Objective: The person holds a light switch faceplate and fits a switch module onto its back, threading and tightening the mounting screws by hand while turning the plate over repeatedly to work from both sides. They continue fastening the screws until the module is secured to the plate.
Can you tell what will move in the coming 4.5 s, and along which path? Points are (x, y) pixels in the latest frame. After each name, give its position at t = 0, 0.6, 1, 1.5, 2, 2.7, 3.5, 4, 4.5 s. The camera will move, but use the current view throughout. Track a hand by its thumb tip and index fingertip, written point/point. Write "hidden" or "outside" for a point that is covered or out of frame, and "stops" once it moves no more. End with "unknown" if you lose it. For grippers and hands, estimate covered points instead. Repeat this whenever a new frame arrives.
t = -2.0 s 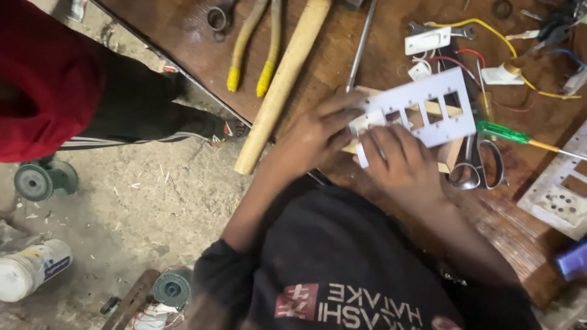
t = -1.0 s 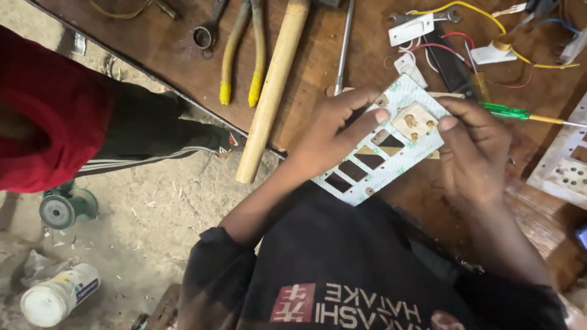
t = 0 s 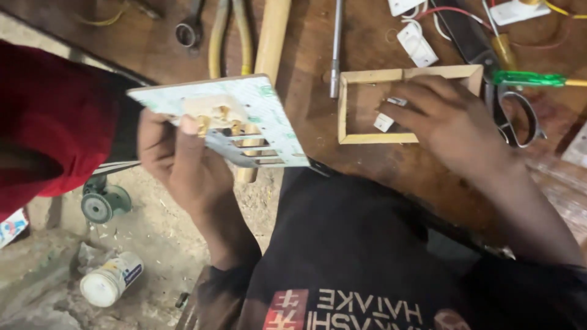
white switch faceplate with socket module: (229, 124) (215, 136) (239, 147) (319, 116) (354, 115) (402, 138) (408, 145) (395, 137) (379, 139)
small white switch module: (389, 115) (496, 82) (493, 70) (483, 52) stops
left hand: (188, 120)/(189, 117) (181, 137)/(183, 120) (210, 138)/(208, 120) (298, 95)/(299, 83) (346, 93)/(348, 83) (410, 123)/(405, 107) (416, 135)/(417, 114) (402, 121)/(392, 108) (393, 117)/(395, 110)
right hand: (414, 112)/(388, 101) (548, 70)/(532, 50) (541, 80)/(532, 64) (451, 107)/(427, 97) (419, 114)/(413, 110) (435, 102)/(423, 100) (436, 125)/(430, 120) (435, 112)/(420, 105) (427, 110)/(414, 94)

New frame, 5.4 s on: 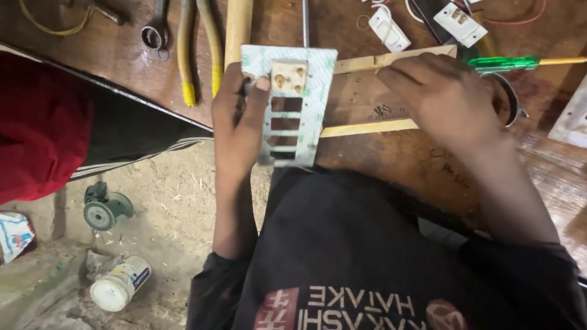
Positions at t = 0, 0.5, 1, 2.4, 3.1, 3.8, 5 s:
white switch faceplate with socket module: (287, 105) (312, 111) (314, 113) (364, 129) stops
left hand: (264, 78)/(266, 69) (296, 83)/(302, 74) (301, 78)/(305, 64) (378, 99)/(382, 92) (382, 95)/(375, 97) (380, 95)/(384, 92) (378, 97)/(370, 98)
right hand: (392, 95)/(388, 78) (377, 90)/(384, 87) (373, 95)/(370, 87) (394, 90)/(390, 80) (402, 97)/(392, 86) (420, 85)/(394, 80) (423, 85)/(387, 86)

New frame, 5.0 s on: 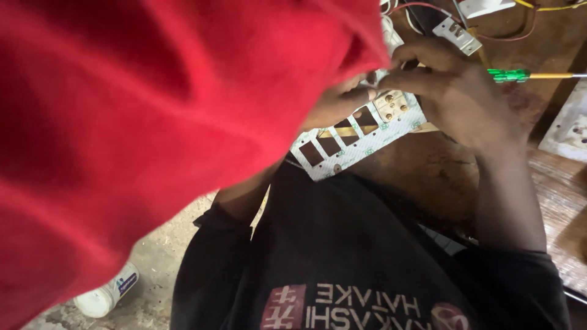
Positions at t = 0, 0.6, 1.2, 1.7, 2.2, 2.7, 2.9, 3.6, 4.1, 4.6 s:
white switch faceplate with socket module: (358, 126) (357, 126) (361, 123) (368, 120) (317, 80) (312, 99) (319, 105) (365, 116) (366, 122) (355, 110)
left hand: (373, 95)/(366, 96) (379, 93)/(380, 91) (380, 90)/(375, 92) (391, 84)/(389, 84) (315, 57)/(319, 55) (308, 94)/(295, 45) (314, 100)/(312, 60) (361, 116)/(377, 77) (366, 125)/(379, 84) (358, 104)/(354, 71)
right hand: (417, 83)/(382, 82) (417, 83)/(386, 84) (429, 83)/(389, 85) (415, 71)/(406, 69) (465, 42)/(452, 41) (416, 99)/(385, 96) (405, 102)/(382, 90) (401, 79)/(402, 68) (408, 86)/(404, 79) (400, 86)/(379, 72)

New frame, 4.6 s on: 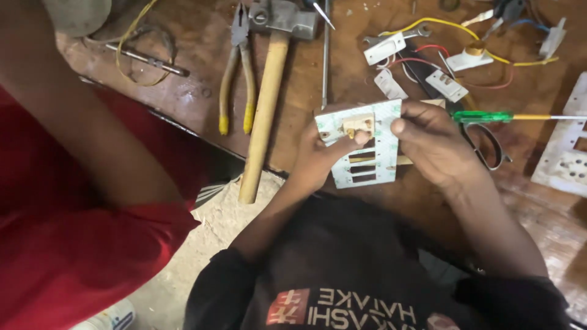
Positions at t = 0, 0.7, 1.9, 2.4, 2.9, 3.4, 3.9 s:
white switch faceplate with socket module: (361, 143) (374, 140) (265, 117) (321, 131) (364, 135) stops
left hand: (363, 138)/(360, 113) (378, 139)/(383, 112) (238, 121)/(235, 99) (300, 114)/(307, 96) (359, 120)/(370, 108) (361, 121)/(373, 107) (358, 120)/(367, 106)
right hand: (397, 124)/(380, 114) (397, 117)/(396, 100) (409, 121)/(394, 115) (399, 126)/(392, 117) (395, 97)/(393, 88) (380, 100)/(380, 94) (374, 99)/(375, 98)

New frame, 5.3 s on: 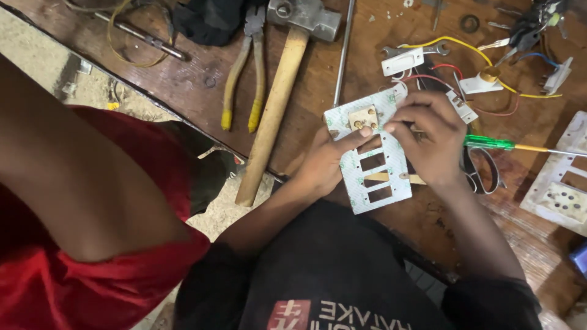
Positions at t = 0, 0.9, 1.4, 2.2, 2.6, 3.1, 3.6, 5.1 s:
right hand: (389, 123)/(393, 114) (390, 119)/(390, 113) (388, 119)/(390, 110) (383, 120)/(383, 88) (401, 120)/(385, 92) (406, 114)/(391, 92) (397, 119)/(386, 102) (385, 122)/(388, 113)

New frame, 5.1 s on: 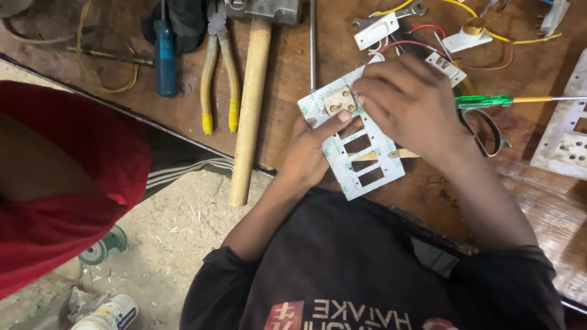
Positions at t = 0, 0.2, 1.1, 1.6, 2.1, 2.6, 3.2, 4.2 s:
white switch faceplate with socket module: (352, 134) (354, 132) (353, 119) (378, 127) (374, 125) (384, 116) (384, 137) (384, 116)
left hand: (346, 114)/(350, 97) (347, 115)/(350, 96) (343, 106)/(341, 86) (365, 108)/(369, 89) (370, 106)/(378, 88) (384, 101)/(398, 80) (385, 119)/(395, 103) (384, 95)/(392, 77)
right hand: (363, 99)/(363, 89) (365, 98)/(365, 91) (434, 65)/(436, 73) (467, 58)/(453, 49) (395, 93)/(395, 80) (433, 85)/(432, 53) (413, 101)/(414, 80) (404, 82)/(404, 68)

